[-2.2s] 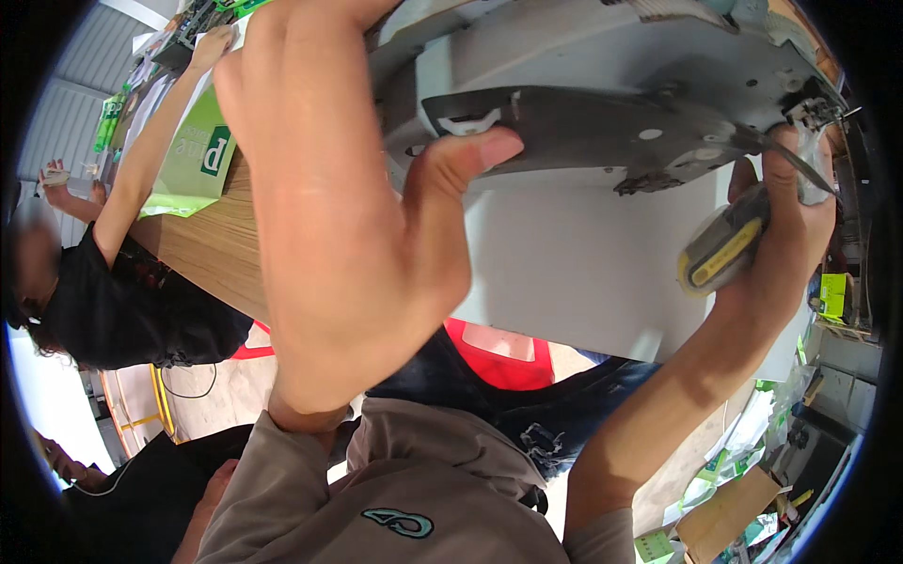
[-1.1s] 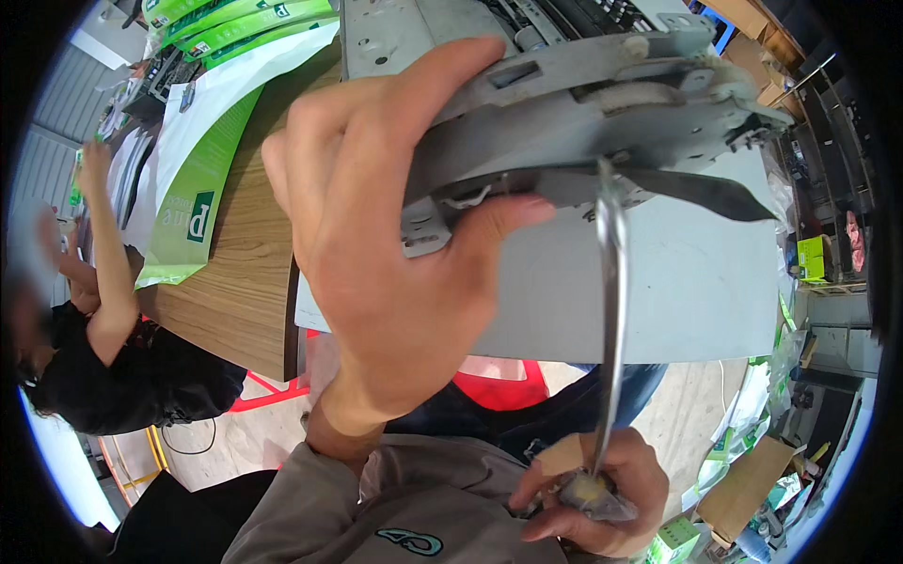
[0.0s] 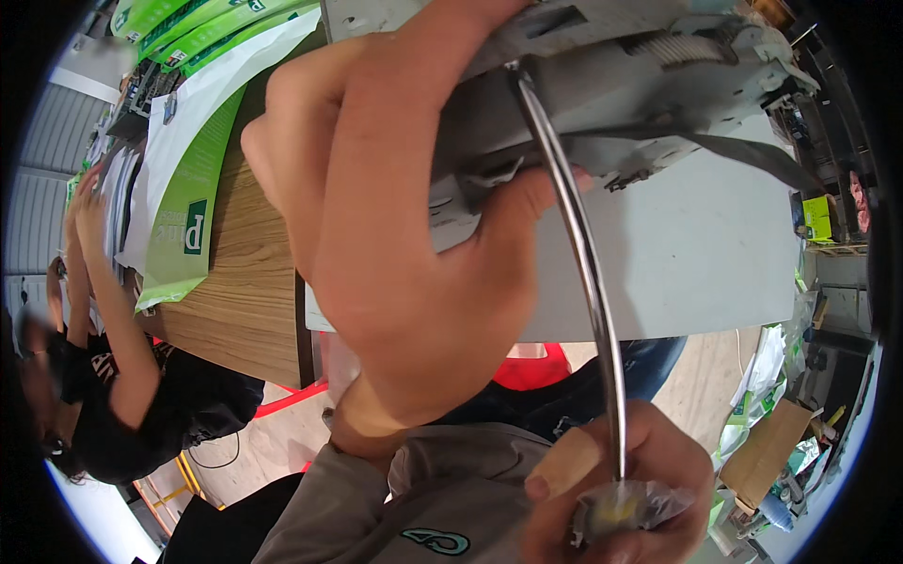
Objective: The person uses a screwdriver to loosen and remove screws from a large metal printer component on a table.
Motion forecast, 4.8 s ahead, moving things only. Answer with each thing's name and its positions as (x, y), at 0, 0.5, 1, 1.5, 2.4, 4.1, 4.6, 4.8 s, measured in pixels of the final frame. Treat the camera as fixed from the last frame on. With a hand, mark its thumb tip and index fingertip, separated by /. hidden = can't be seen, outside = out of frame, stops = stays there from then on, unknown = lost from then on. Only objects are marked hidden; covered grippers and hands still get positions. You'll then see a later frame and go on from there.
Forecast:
long screwdriver with plastic-wrapped yellow and gray handle: (610, 367) (644, 370) (588, 422) (602, 388) (640, 400) (611, 398) (555, 383) (582, 370)
large gray metal printer component: (578, 78) (625, 65) outside outside outside (578, 20) (570, 104) (581, 105)
left hand: (648, 187)/outside (615, 199)/(514, 63) (558, 188)/(513, 110) (554, 197)/(478, 81) (555, 179)/(485, 60) (571, 163)/(492, 65) (592, 167)/(363, 35) (587, 170)/(420, 42)
right hand: outside/(569, 434) (710, 511)/(586, 480) (628, 468)/(528, 451) (694, 384)/(594, 378) (680, 559)/(713, 341) outside/(719, 496) outside/(675, 514) outside/(677, 520)

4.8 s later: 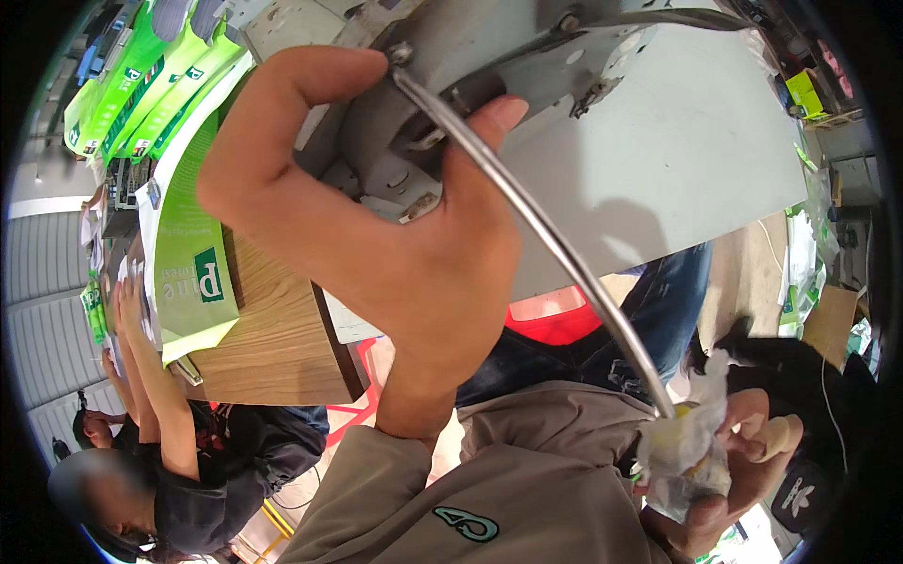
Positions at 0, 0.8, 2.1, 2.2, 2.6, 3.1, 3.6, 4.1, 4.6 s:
long screwdriver with plastic-wrapped yellow and gray handle: (600, 303) (627, 285) (635, 286) (631, 290) (624, 292) (620, 288) (609, 291) (597, 285) (613, 294)
large gray metal printer component: (473, 49) (467, 23) (483, 25) (477, 26) (474, 25) (471, 23) (476, 26) (457, 30) (458, 41)
small silver screw: (399, 54) (424, 72) hidden hidden (430, 88) (423, 78) (388, 67) (372, 62) (366, 62)
left hand: (520, 106)/(298, 67) (511, 122)/(365, 37) (522, 130)/(375, 43) (517, 133)/(364, 49) unknown
right hand: (695, 516)/(743, 435) (735, 485)/(773, 437) (754, 461)/(772, 417) (754, 454)/(729, 416) (736, 488)/(694, 465) (743, 490)/(785, 441) (764, 469)/(780, 420) (758, 462)/(764, 386) (743, 478)/(794, 362)

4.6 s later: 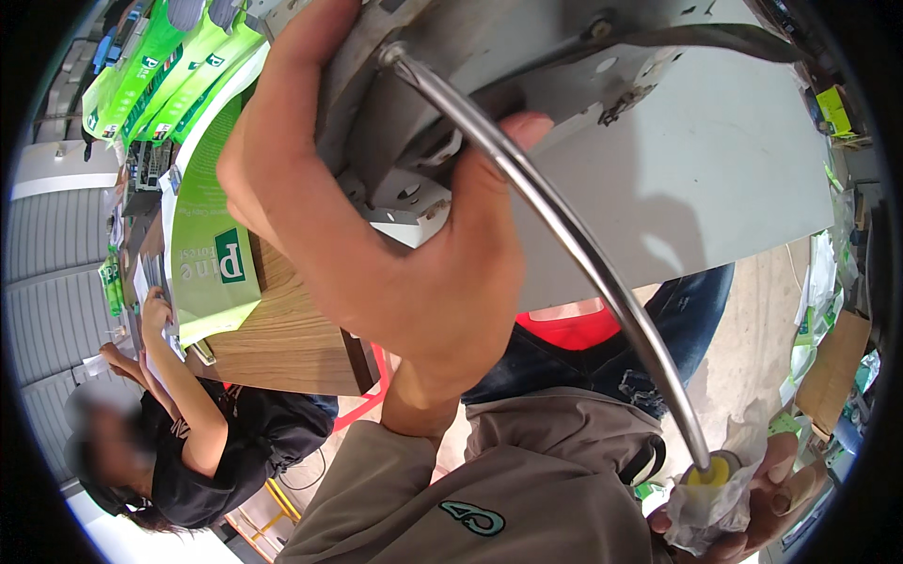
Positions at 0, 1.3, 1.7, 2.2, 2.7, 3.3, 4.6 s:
long screwdriver with plastic-wrapped yellow and gray handle: (631, 310) (677, 283) (671, 284) (660, 290) (705, 295) (713, 306) (694, 329)
large gray metal printer component: (480, 42) (475, 65) (463, 77) (482, 58) (461, 5) outside (481, 30)
small silver screw: (389, 54) hidden hidden (421, 26) (473, 52) (474, 62) (431, 23)
left hand: (606, 133)/(310, 0) (561, 110)/(232, 95) (613, 96)/(242, 60) (575, 77)/(221, 41) (509, 111)/(375, 2) (503, 120)/(389, 13) (555, 94)/outside
right hand: (734, 515)/(802, 402) (719, 417)/(798, 316) (720, 408)/(800, 308) (685, 464)/(807, 369) (714, 513)/(819, 431) unknown

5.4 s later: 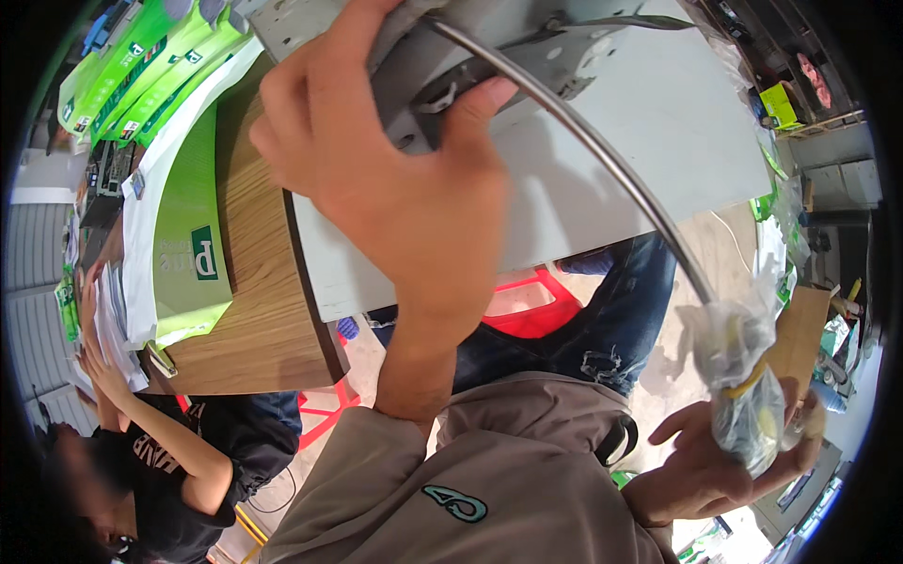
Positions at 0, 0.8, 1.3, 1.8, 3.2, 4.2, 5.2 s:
long screwdriver with plastic-wrapped yellow and gray handle: (677, 247) (672, 233) (645, 262) (661, 259) (654, 264) (652, 279) (638, 268)
large gray metal printer component: (466, 42) (463, 20) outside outside (448, 10) hidden (442, 12)
small silver screw: (429, 18) (465, 29) (440, 45) (431, 36) (419, 26) (421, 24) (428, 27)
left hand: (504, 82)/outside (491, 80)/outside (486, 91)/(407, 3) (487, 93)/(404, 8) (490, 88)/(395, 1) unknown
right hand: (735, 472)/(830, 404) (733, 465)/(824, 386) (710, 480)/(799, 415) (731, 486)/(795, 371) (725, 480)/(806, 400) (720, 494)/(779, 384) (683, 441)/(774, 284)

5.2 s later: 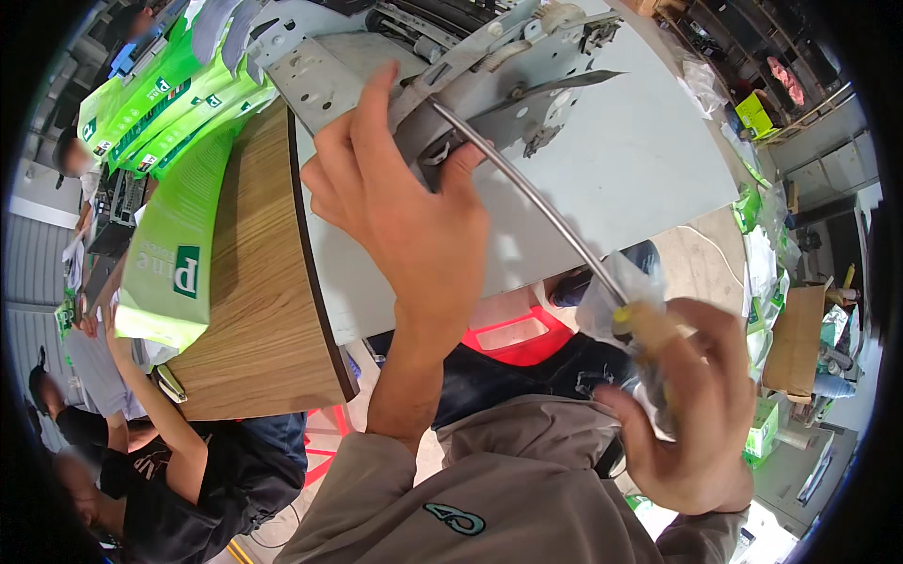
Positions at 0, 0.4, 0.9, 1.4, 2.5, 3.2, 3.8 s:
long screwdriver with plastic-wrapped yellow and gray handle: (590, 261) (583, 251) (581, 239) (567, 245) (577, 283) (735, 296) (694, 341)
large gray metal printer component: (437, 78) (443, 72) (438, 71) (439, 67) (436, 72) (438, 138) (438, 138)
red plastic stool: (515, 338) (515, 338) (515, 338) (515, 338) (515, 338) (515, 338) (539, 399)
left hand: (480, 139)/(409, 76) (481, 141)/(413, 82) (480, 142)/(412, 82) (472, 146)/(412, 82) (472, 149)/(405, 85) (443, 171)/(326, 108) (550, 382)/(529, 380)
right hand: (651, 391)/(710, 257) (630, 394)/(654, 273) (612, 373)/(640, 252) (613, 369)/(598, 270) (652, 339)/(593, 235) (736, 397)/(709, 312) (717, 355)/(692, 332)

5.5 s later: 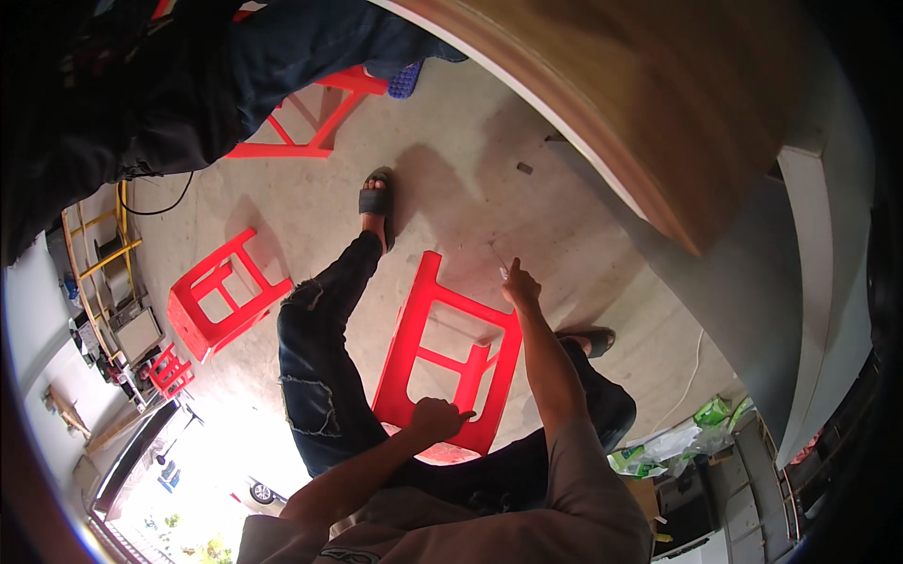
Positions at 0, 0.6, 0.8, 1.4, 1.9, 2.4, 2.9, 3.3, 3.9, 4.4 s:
long screwdriver with plastic-wrapped yellow and gray handle: (505, 271) (535, 286) (603, 359) (764, 522) (763, 543) (731, 528) (721, 498) (734, 478) (740, 476) (742, 488)
small silver screw: (491, 243) (513, 241) (578, 284) (817, 453) hidden (805, 447) (800, 432) (814, 397) (826, 415) (823, 438)
red plastic stool: (449, 364) (464, 355) (495, 349) (560, 287) (596, 264) (734, 406) stops
left hand: (474, 416)/(446, 420) (493, 395)/(465, 398) (532, 368)/(505, 365) (606, 281)/(586, 254) (633, 272)/(611, 253) (766, 452)/(755, 431) unknown
right hand: (509, 282)/(519, 261) (544, 314)/(559, 284) (604, 400)/(634, 359) outside/(778, 530) unknown

